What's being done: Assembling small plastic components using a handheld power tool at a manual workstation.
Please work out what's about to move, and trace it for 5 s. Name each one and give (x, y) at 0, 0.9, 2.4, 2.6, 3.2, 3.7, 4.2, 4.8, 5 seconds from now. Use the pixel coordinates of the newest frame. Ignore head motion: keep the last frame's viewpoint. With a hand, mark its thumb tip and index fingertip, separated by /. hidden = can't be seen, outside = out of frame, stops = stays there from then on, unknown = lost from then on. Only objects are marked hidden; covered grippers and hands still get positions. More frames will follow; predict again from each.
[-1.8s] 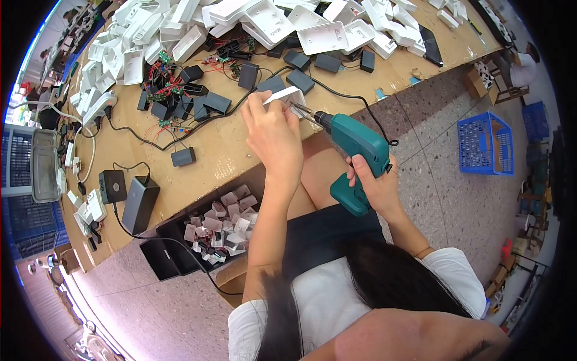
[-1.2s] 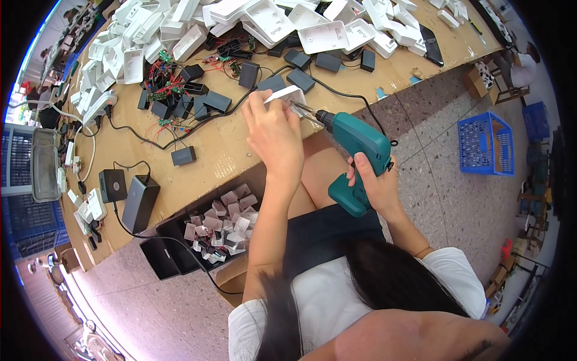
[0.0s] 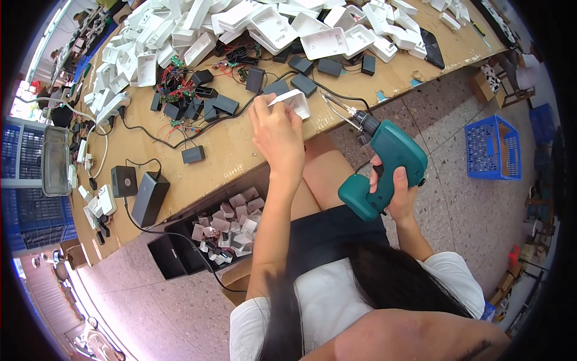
green soldering gun: (395, 155) (415, 197) (450, 168) (449, 172) (454, 162) (444, 152) (434, 156) (423, 155) (413, 152)
white plastic case: (292, 105) (94, 185) hidden hidden hidden hidden hidden hidden hidden
white plastic case: (273, 28) (273, 28) (268, 124) (278, 116) (286, 110) stops
black battery with wired circuit board: hidden hidden hidden hidden hidden hidden (190, 153) (220, 167) (226, 168)
left hand: (290, 114)/(287, 114) (110, 196)/(89, 184) (274, 138)/(246, 134) (276, 136)/(257, 145) (186, 73)/(183, 84) (159, 132)/(159, 131) (212, 176)/(208, 171) (292, 143)/(291, 139) (289, 123)/(287, 118)
right hand: (398, 167)/(376, 158) (425, 226)/(393, 191) (456, 185)/(425, 175) (453, 189)/(424, 177) (460, 178)/(429, 168) (448, 167)/(420, 157) (439, 172)/(411, 163) (428, 168)/(402, 159) (418, 167)/(392, 155)

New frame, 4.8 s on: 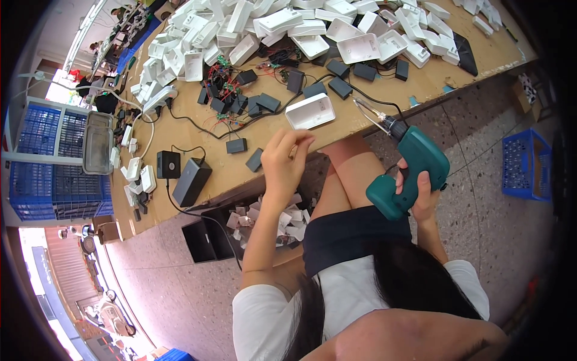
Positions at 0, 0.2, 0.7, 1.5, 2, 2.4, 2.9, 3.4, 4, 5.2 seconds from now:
green soldering gun: (422, 157) (413, 154) (378, 138) (337, 126) (336, 124) (338, 124) (339, 125) (339, 127) (344, 132) (389, 165)
white plastic case: (310, 112) (310, 112) (303, 101) (299, 100) (301, 100) (303, 100) (305, 101) (306, 102) (309, 103) (306, 117)
left hand: (307, 141)/(307, 137) (308, 124)/(306, 120) (302, 105)/(299, 102) (287, 102)/(283, 99) (288, 101)/(283, 99) (288, 102)/(283, 100) (288, 102)/(284, 101) (288, 103)/(284, 101) (288, 104)/(284, 103) (271, 145)/(272, 139)
right hand: (424, 170)/(404, 160) (414, 167)/(395, 156) (376, 148)/(365, 143) (330, 133)/(330, 130) (330, 130)/(328, 132) (332, 129)/(330, 135) (333, 130)/(330, 135) (333, 132)/(330, 134) (339, 137)/(334, 137) (385, 177)/(371, 170)

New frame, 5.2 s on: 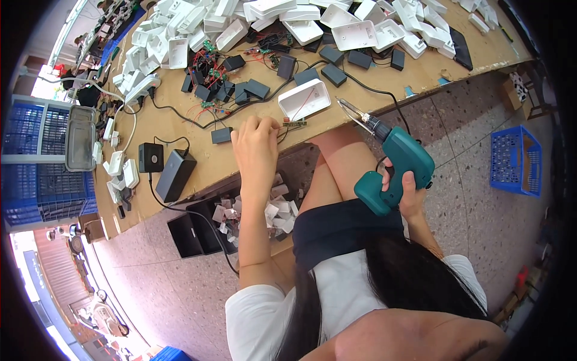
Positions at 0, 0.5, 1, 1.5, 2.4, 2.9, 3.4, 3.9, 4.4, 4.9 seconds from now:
green soldering gun: (407, 157) (422, 153) (424, 148) (437, 154) (455, 152) (507, 289) (509, 308) hidden (120, 167) (226, 132)
left hand: (272, 132)/(273, 124) (286, 113)/(279, 115) (294, 125)/(294, 117) (293, 129)/(296, 118) (295, 112)/(289, 107) (364, 204)/(362, 205) (416, 284)/(418, 284) (263, 306)/(140, 237) (169, 148)/(122, 102) (209, 139)/(181, 87)
right hand: (404, 170)/(386, 162) (420, 166)/(402, 157) (427, 159)/(404, 150) (440, 167)/(415, 155) (451, 164)/(433, 155) (499, 300)/(499, 292) (499, 325)/(500, 315) unknown

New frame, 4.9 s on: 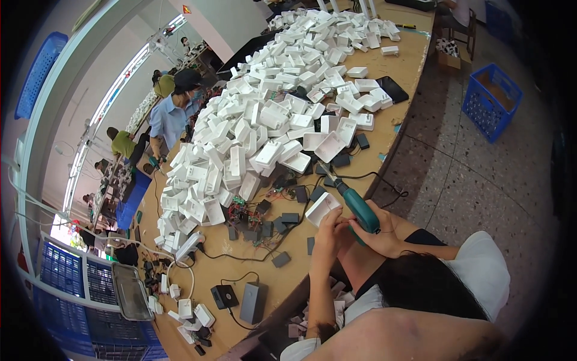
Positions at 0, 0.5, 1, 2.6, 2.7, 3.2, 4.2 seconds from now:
green soldering gun: (361, 210) (369, 212) (359, 205) (355, 179) stops
white plastic case: (323, 209) (323, 209) (323, 209) (327, 194) stops
left hand: (344, 224)/(339, 210) (350, 227)/(347, 210) (344, 217)/(341, 216) (320, 183)/(318, 185) stops
right hand: (352, 222)/(357, 212) (359, 226)/(359, 216) (353, 212)/(355, 207) (353, 187)/(356, 184) (353, 185)/(355, 182) (351, 185)/(353, 181) (349, 188)/(352, 189)

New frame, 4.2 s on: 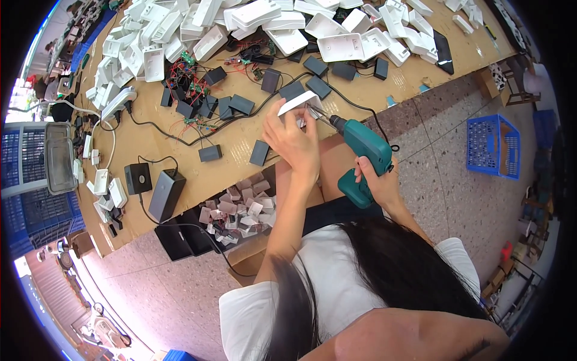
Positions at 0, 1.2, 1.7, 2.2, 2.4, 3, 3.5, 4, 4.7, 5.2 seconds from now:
green soldering gun: (368, 149) (372, 159) (370, 157) (371, 160) (373, 162) (400, 177) (419, 196) (413, 224) (415, 242) (406, 199)
white plastic case: (301, 106) (303, 109) (303, 109) (302, 110) (303, 111) (306, 112) (308, 116) (300, 122) (89, 195) (91, 187)
white plastic case: (154, 65) (154, 65) (154, 65) (154, 65) (154, 65) (154, 65) (154, 65) (154, 65) (154, 65) (120, 79)
left hand: (305, 113)/(300, 113) (308, 117)/(303, 116) (308, 118)/(302, 117) (308, 120)/(302, 119) (308, 121)/(302, 119) (313, 127)/(307, 125) (319, 139)/(314, 139) (300, 179)/(264, 155) (73, 217)/(56, 219) (106, 93)/(102, 92)
right hand: (356, 160)/(356, 162) (361, 169)/(357, 165) (361, 166)/(356, 167) (362, 168)/(357, 170) (364, 169)/(358, 173) (391, 187)/(381, 182) (414, 209)/(397, 199) (404, 240)/(387, 224) (406, 261)/(390, 236) (400, 218)/(382, 195)

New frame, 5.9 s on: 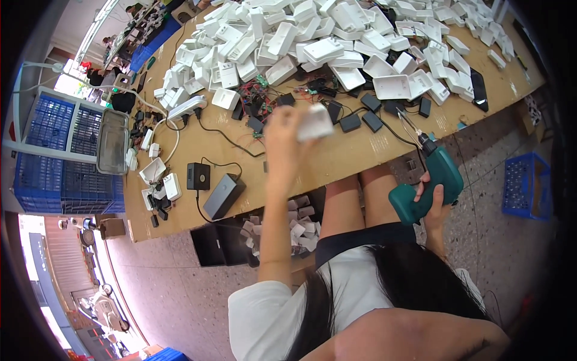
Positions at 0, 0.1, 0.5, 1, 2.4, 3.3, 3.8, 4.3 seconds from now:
green soldering gun: (443, 174) (448, 174) (465, 174) (470, 175) (458, 192) (398, 182) (387, 174) (385, 174)
white plastic case: (313, 123) (336, 142) (352, 148) (352, 148) (352, 148) (354, 142) (349, 138) (347, 139)
black battery with wired circuit board: hidden hidden hidden hidden (289, 150) (308, 157) stops
left hand: (313, 139)/(306, 109) (338, 159)/(335, 130) (345, 139)/(336, 116) (295, 111)/(290, 105) (335, 153)/(332, 152) (356, 145)/(354, 144) (348, 141)/(347, 139) (346, 142)/(344, 140)
right hand: (439, 184)/(425, 176) (445, 184)/(431, 177) (462, 184)/(448, 177) (469, 185)/(455, 177) (457, 201)/(445, 194) (394, 188)/(396, 181) (383, 178)/(385, 173) (380, 179)/(382, 173)

